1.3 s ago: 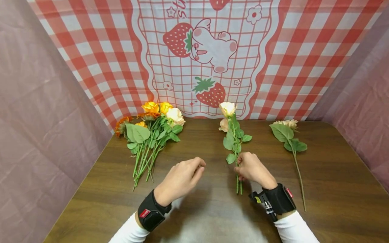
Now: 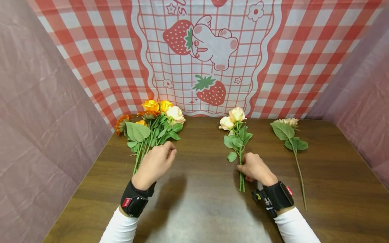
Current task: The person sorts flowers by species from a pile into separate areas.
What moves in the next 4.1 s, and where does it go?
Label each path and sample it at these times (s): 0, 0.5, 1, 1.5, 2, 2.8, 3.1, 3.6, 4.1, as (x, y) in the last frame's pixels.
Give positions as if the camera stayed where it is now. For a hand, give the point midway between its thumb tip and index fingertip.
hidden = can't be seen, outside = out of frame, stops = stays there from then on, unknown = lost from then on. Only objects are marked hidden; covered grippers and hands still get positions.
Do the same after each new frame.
orange sunflower: (148, 117) (148, 117) (148, 117) (148, 121) (150, 115) (157, 99) (176, 100) (202, 109) (211, 122)
left hand: (179, 151) (147, 154) (147, 156) (145, 153) (147, 145) (159, 135) (179, 142) (204, 159) (210, 166)
right hand: (243, 167) (244, 161) (243, 160) (243, 161) (243, 162) (238, 162) (228, 162) (209, 170) (208, 176)

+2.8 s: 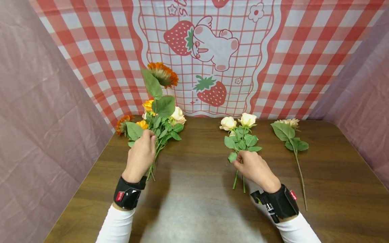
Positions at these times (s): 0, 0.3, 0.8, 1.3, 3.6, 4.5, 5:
orange sunflower: (158, 100) (177, 102) (202, 111) (211, 124) (315, 141) stops
left hand: (159, 136) (179, 143) (205, 160) (210, 167) (193, 148) (147, 151) (146, 153)
right hand: (238, 163) (228, 162) (209, 171) (209, 177) (339, 170) (293, 144) (287, 145)

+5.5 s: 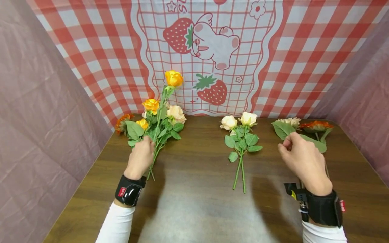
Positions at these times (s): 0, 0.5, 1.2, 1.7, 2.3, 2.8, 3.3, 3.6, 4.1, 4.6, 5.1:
orange rose: (163, 108) (194, 120) (220, 114) (214, 122) (211, 140) (216, 139) stops
orange rose: (150, 120) (150, 120) (150, 120) (150, 120) (150, 120) (150, 120) (150, 123) (150, 119) (167, 100) (235, 103) (227, 112)
left hand: (157, 144) (190, 162) (215, 171) (205, 167) (182, 151) (145, 153) (142, 159) (142, 157) (162, 147) (206, 166) (211, 170)
right hand: (286, 146) (286, 145) (218, 164) (219, 165) (215, 173) (220, 174) (221, 171) (223, 167) (219, 162) (216, 154) (217, 158)

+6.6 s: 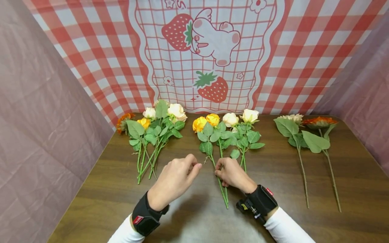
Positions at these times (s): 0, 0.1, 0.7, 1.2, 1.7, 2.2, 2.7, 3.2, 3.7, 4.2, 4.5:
cream rose: (168, 124) (168, 124) (168, 124) (166, 123) (158, 108) (175, 92) (230, 114) (233, 120) (239, 135) stops
left hand: (201, 165) (197, 163) (154, 157) (152, 155) (153, 144) (167, 144) (210, 168) (208, 165) (167, 149) (162, 157) (160, 158)
right hand: (218, 172) (219, 171) (220, 164) (221, 163) (220, 164) (217, 162) (217, 155) (228, 154) (239, 159) (240, 163) (240, 163)

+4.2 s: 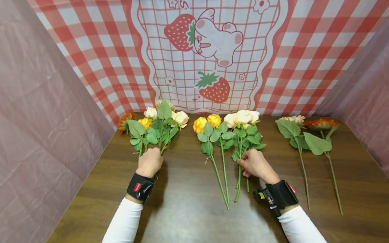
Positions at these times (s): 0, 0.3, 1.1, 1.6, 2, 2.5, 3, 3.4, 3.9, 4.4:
cream sunflower: (163, 117) (163, 117) (161, 114) (157, 102) (193, 91) (253, 106) (305, 95) (308, 116) (296, 127) (296, 126)
left hand: (163, 157) (161, 158) (158, 156) (156, 151) (187, 155) (216, 175) (216, 169) (216, 170) (213, 169) (203, 160)
right hand: (241, 164) (242, 164) (244, 160) (243, 157) (230, 154) (222, 159) (289, 149) (309, 162) (304, 167) (304, 160)

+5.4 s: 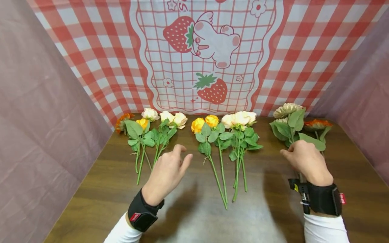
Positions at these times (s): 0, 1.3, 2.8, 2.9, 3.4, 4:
cream rose: (162, 132) (162, 132) (171, 117) (173, 113) (179, 109) (185, 107)
left hand: (193, 153) (160, 157) (167, 156) (169, 155) (174, 155) (178, 157)
right hand: (287, 157) (275, 155) (269, 155) (267, 155) (263, 155) (261, 154)

